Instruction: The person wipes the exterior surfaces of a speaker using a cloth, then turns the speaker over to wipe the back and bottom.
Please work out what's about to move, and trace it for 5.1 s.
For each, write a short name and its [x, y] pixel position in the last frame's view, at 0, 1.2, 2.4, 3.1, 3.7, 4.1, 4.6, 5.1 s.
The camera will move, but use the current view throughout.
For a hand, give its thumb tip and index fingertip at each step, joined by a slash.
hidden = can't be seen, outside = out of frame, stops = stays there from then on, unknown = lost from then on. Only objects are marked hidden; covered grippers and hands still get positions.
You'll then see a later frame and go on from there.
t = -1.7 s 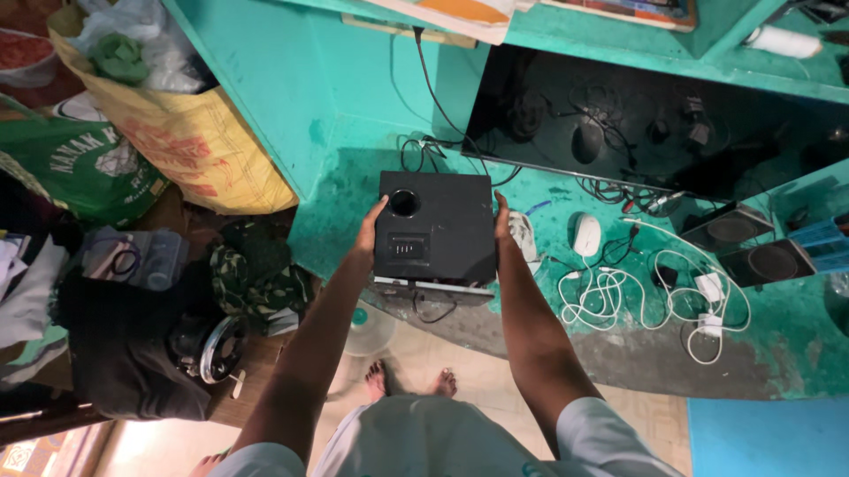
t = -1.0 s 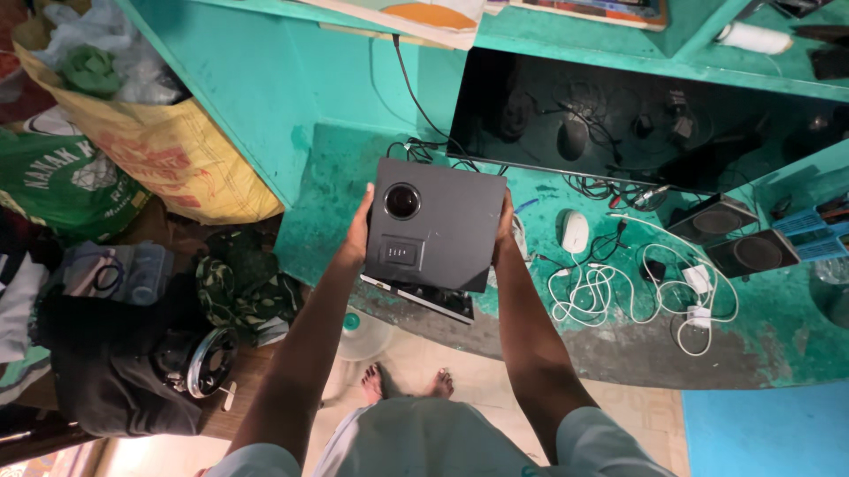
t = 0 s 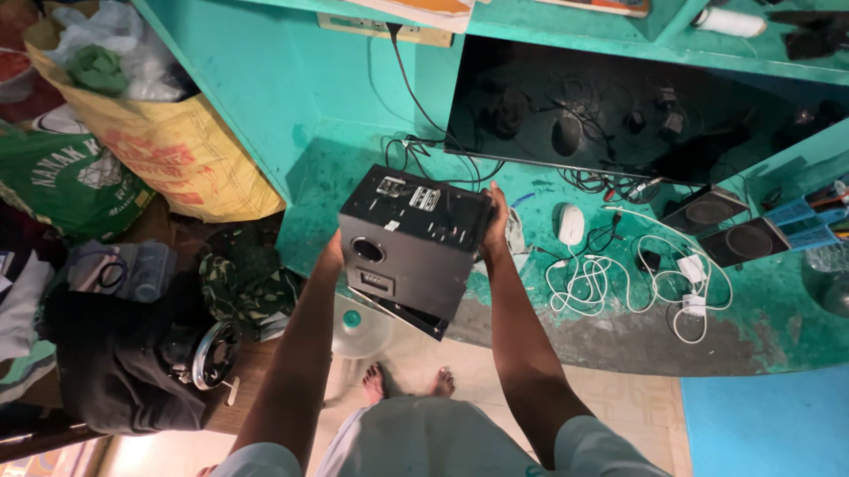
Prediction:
black box speaker: [414, 245] [399, 256] [410, 252] [415, 250] [410, 247] [413, 239] [415, 229] [412, 220]
left hand: [344, 213]/[363, 214] [317, 244]/[341, 234] [345, 213]/[369, 209] [363, 192]/[382, 188] [363, 226]/[382, 217] [366, 242]/[387, 235] [363, 226]/[386, 215] [359, 232]/[363, 201]
right hand: [497, 182]/[485, 198] [456, 220]/[448, 231] [442, 213]/[425, 219] [440, 202]/[422, 204] [440, 223]/[435, 217] [449, 219]/[429, 222] [435, 221]/[416, 226] [457, 198]/[438, 185]

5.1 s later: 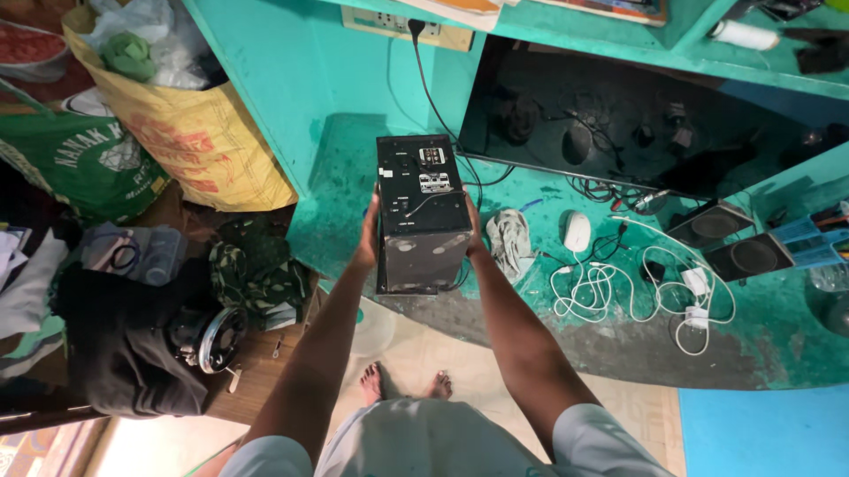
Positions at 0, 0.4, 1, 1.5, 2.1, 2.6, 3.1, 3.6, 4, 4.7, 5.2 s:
black box speaker: [422, 212] [421, 214] [416, 216] [418, 217] [419, 217] [414, 225] stops
light grey cloth: [509, 242] [509, 242] [509, 242] [505, 236] [487, 177] [413, 174] [412, 176] [415, 177] [418, 182] [430, 173] [409, 191]
left hand: [372, 220]/[376, 192] [379, 181]/[375, 165] [380, 177]/[386, 153] [394, 156]/[381, 145] [391, 161]/[382, 143] [388, 164]/[383, 148] [374, 155]/[383, 150] [396, 156]/[389, 133] [414, 156]/[407, 128] [397, 162]/[391, 133] [367, 141]/[382, 134]
right hand: [466, 193]/[448, 181] [466, 181]/[442, 173] [466, 195]/[450, 181] [486, 239]/[508, 220] [508, 191]/[500, 187] [397, 187]/[408, 141] [405, 195]/[397, 180] [402, 181]/[406, 150] [409, 171]/[412, 147] [439, 176]/[445, 142] [406, 188]/[405, 163]

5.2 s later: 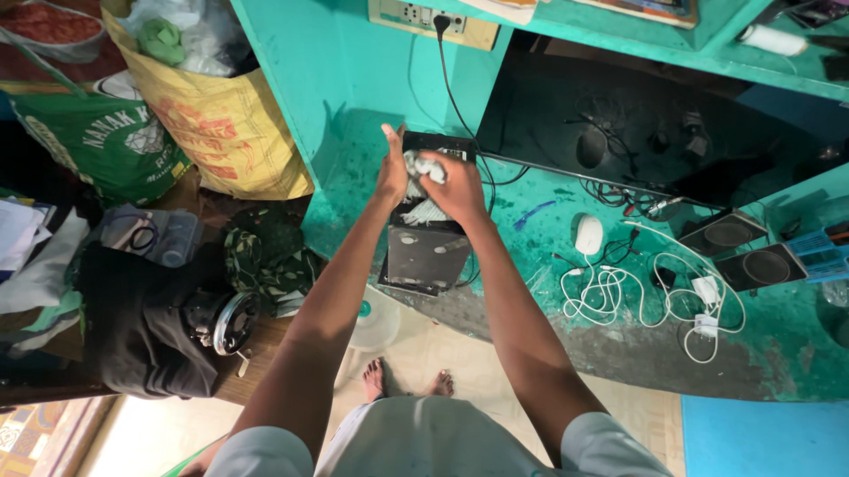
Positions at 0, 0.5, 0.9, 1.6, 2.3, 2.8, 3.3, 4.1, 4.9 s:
light grey cloth: [424, 182] [426, 200] [412, 210] [448, 192] [442, 177] [437, 162] [430, 154] [445, 158] [451, 179]
left hand: [387, 129]/[400, 124] [391, 126]/[414, 126] [394, 127]/[407, 132] [413, 141]/[410, 127] [413, 144]/[409, 124] [415, 147]/[411, 121] [408, 133]/[403, 124] [449, 153]/[433, 128] [414, 135]/[409, 122]
right hand: [423, 177]/[423, 152] [431, 205]/[427, 192] [404, 233]/[405, 198] [449, 201]/[451, 177] [458, 174]/[446, 151] [461, 158]/[447, 135] [433, 152]/[422, 121] [449, 143]/[447, 127] [460, 173]/[443, 149]

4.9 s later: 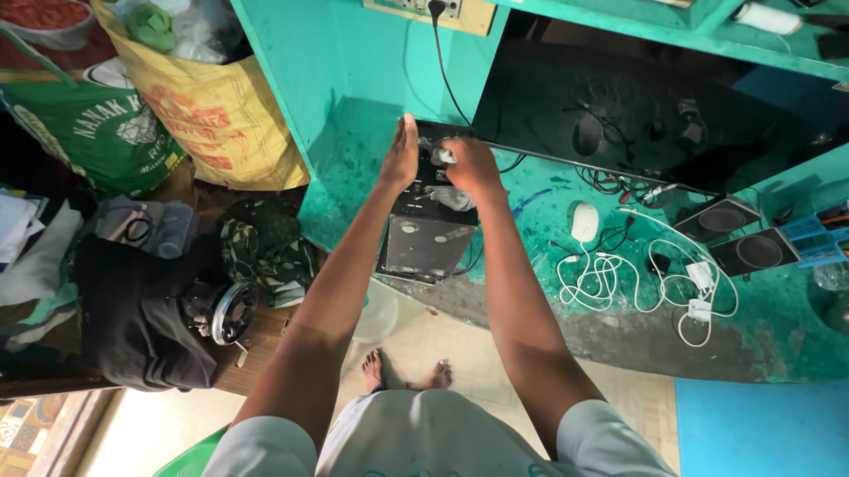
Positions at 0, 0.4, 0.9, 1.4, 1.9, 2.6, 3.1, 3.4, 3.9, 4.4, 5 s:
light grey cloth: [447, 172] [444, 145] [443, 166] [447, 145] [441, 162] [435, 185] [448, 167] [428, 139] [451, 171] [436, 212] [457, 201]
left hand: [409, 129]/[404, 116] [410, 128]/[404, 114] [415, 136]/[408, 120] [403, 126]/[398, 119] [399, 121]/[398, 118] [400, 121]/[403, 122] [404, 123]/[401, 118] [402, 126]/[398, 117] [418, 133]/[413, 117] [413, 140]/[413, 112] [425, 148]/[430, 123]
right hand: [456, 166]/[439, 142] [451, 123]/[445, 89] [452, 165]/[438, 139] [449, 157]/[436, 126] [435, 143]/[425, 114] [453, 201]/[421, 200] [456, 156]/[441, 157] [431, 152]/[420, 130] [452, 174]/[445, 157] [441, 229]/[425, 223] [466, 226]/[459, 199]

